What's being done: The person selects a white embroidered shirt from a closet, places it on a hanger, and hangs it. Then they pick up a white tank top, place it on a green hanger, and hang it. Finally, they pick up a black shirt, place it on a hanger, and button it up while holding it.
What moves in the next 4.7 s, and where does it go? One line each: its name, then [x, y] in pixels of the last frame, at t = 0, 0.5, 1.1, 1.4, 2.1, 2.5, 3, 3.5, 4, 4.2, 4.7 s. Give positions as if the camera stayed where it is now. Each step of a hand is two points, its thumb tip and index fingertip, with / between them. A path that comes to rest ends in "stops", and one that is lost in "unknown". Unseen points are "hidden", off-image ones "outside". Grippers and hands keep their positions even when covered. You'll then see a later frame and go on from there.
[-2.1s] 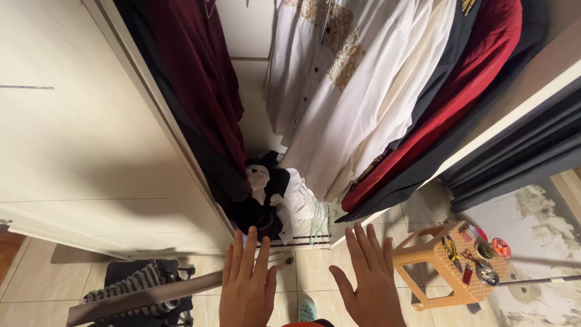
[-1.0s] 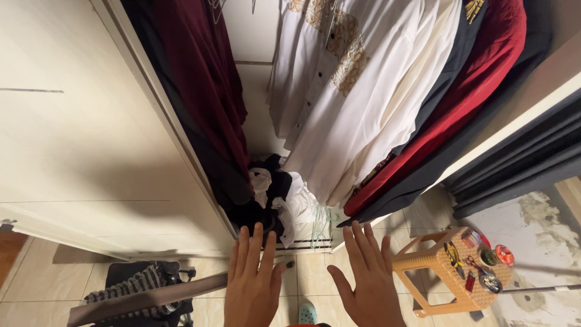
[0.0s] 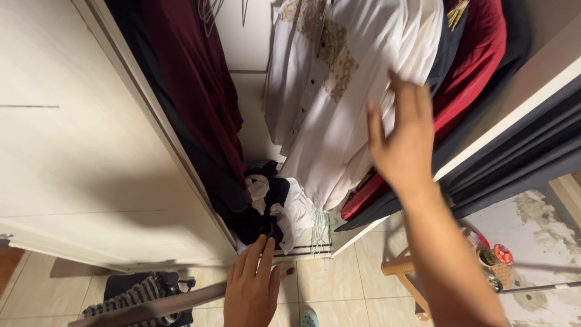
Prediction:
white shirt with gold embroidery: [325, 91] [321, 83] [322, 77] [324, 75] [354, 108] [362, 134] [357, 141] [365, 131] [354, 114] [353, 114] [354, 122]
left hand: [278, 270]/[269, 241] [267, 274]/[260, 247] [261, 271]/[254, 245] [262, 269]/[255, 242] [291, 223]/[291, 200] [321, 135]/[306, 114] [263, 110]/[253, 112] [269, 119]/[255, 106] [383, 197]/[368, 175] [382, 187]/[368, 173] [356, 192]/[355, 179]
right hand: [374, 105]/[391, 77] [369, 4]/outside outside outside [489, 60]/[470, 64] [507, 99]/[490, 94] [542, 100]/[521, 103] [535, 83]/[516, 82] [535, 42]/[517, 28] [531, 46]/[513, 37] [530, 56]/[512, 50]

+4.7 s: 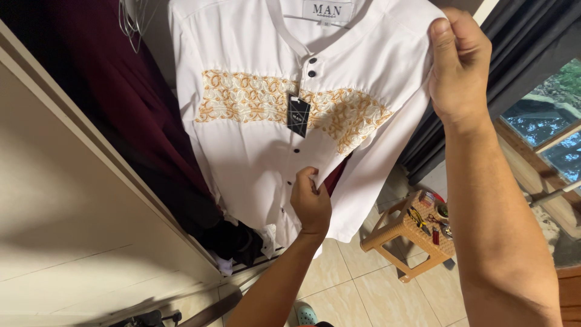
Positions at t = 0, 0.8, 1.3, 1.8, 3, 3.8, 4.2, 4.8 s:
white shirt with gold embroidery: [300, 116] [305, 112] [310, 118] [307, 129] [286, 56] [289, 67] [294, 56] [292, 68]
left hand: [320, 183]/[315, 171] [300, 206]/[298, 191] [308, 171]/[303, 148] [256, 118]/[248, 104] [333, 88]/[302, 30] [322, 99]/[299, 54] [327, 98]/[309, 50] [329, 114]/[290, 63]
right hand: [439, 24]/[423, 20] [461, 19]/[447, 1] [450, 42]/[435, 35] [436, 51]/[422, 52] outside outside outside [413, 95]/[398, 97]

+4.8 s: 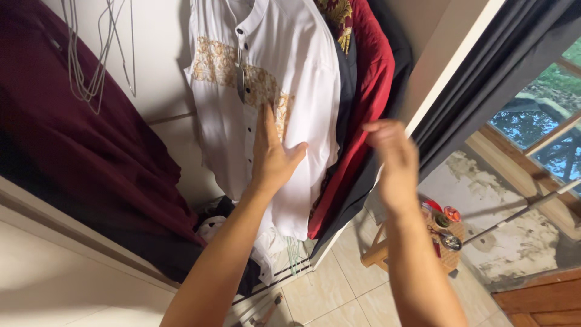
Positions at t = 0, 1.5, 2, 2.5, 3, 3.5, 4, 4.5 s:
white shirt with gold embroidery: [268, 104] [302, 116] [287, 119] [283, 118] [291, 111] [305, 112] [304, 110] [335, 158]
left hand: [308, 143]/[266, 100] [302, 109]/[296, 108] [231, 63]/[224, 81] outside outside outside [338, 14]/outside [287, 143]/[266, 116]
right hand: [380, 127]/[369, 127] [351, 129]/[363, 125] [335, 132]/[352, 125] [310, 132]/[354, 96] [318, 117]/[349, 93] [329, 117]/[357, 90] [328, 118]/[357, 101] [319, 167]/[346, 147]

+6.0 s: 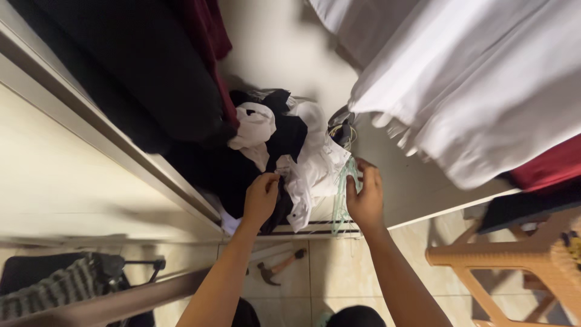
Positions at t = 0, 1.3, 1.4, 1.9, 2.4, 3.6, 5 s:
green plastic hanger: [345, 189] [335, 171] [336, 170] [338, 169] [343, 174] [355, 166] [328, 189]
left hand: [275, 182]/[277, 176] [282, 173]/[283, 169] [283, 172]/[284, 169] [285, 170]/[286, 167] [304, 178]/[308, 172] [311, 199]/[311, 198] [312, 162]/[325, 159]
right hand: [349, 176]/[357, 160] [330, 180]/[337, 173] [331, 179]/[337, 173] [333, 178]/[338, 169] [341, 180]/[341, 171] [353, 168]/[355, 157] [352, 184]/[351, 177]

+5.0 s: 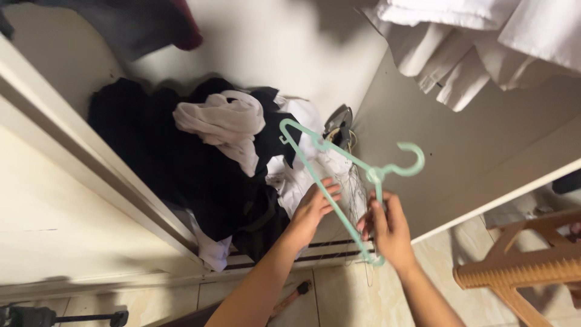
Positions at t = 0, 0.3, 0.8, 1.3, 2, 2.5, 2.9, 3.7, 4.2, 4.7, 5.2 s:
green plastic hanger: [352, 182] [329, 197] [342, 207] [341, 189] hidden hidden hidden hidden hidden hidden hidden
white tank top: [225, 124] [225, 124] [212, 129] [262, 112] hidden hidden hidden hidden hidden hidden hidden
left hand: [318, 186]/[332, 182] [280, 168]/[310, 176] [190, 125]/[156, 132] [239, 75]/[237, 58] unknown
right hand: [375, 204]/[370, 197] [346, 232]/[336, 217] [336, 251]/[323, 225] [344, 245]/[329, 208] unknown

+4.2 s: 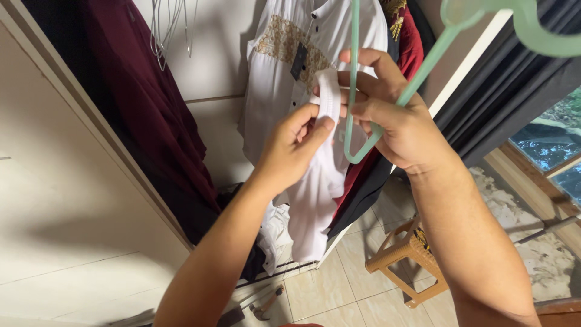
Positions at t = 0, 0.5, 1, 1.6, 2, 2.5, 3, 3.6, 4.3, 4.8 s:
green plastic hanger: [413, 45] [389, 139] [374, 155] [452, 114] [385, 157] [370, 170] [358, 163] [340, 152] [341, 150] [342, 145]
white tank top: [318, 173] [292, 183] [284, 186] [293, 183] [295, 189] [289, 186] [291, 184] [285, 184] [293, 198] [300, 195]
left hand: [335, 127]/[341, 116] [313, 88]/[324, 82] [277, 101]/[285, 99] [254, 108]/[261, 109] [273, 105]/[279, 105] [269, 96]/[275, 91] [269, 98]/[274, 96] [294, 115]/[291, 106] [295, 123]/[290, 102] [302, 132]/[295, 119]
right hand: [361, 107]/[344, 52] [359, 189]/[362, 161] [335, 202]/[337, 172] [394, 174]/[390, 129] [386, 206]/[363, 182] [384, 206]/[355, 202] [376, 195]/[353, 201] [361, 180]/[338, 186] [369, 177]/[345, 182] [368, 161]/[350, 167]

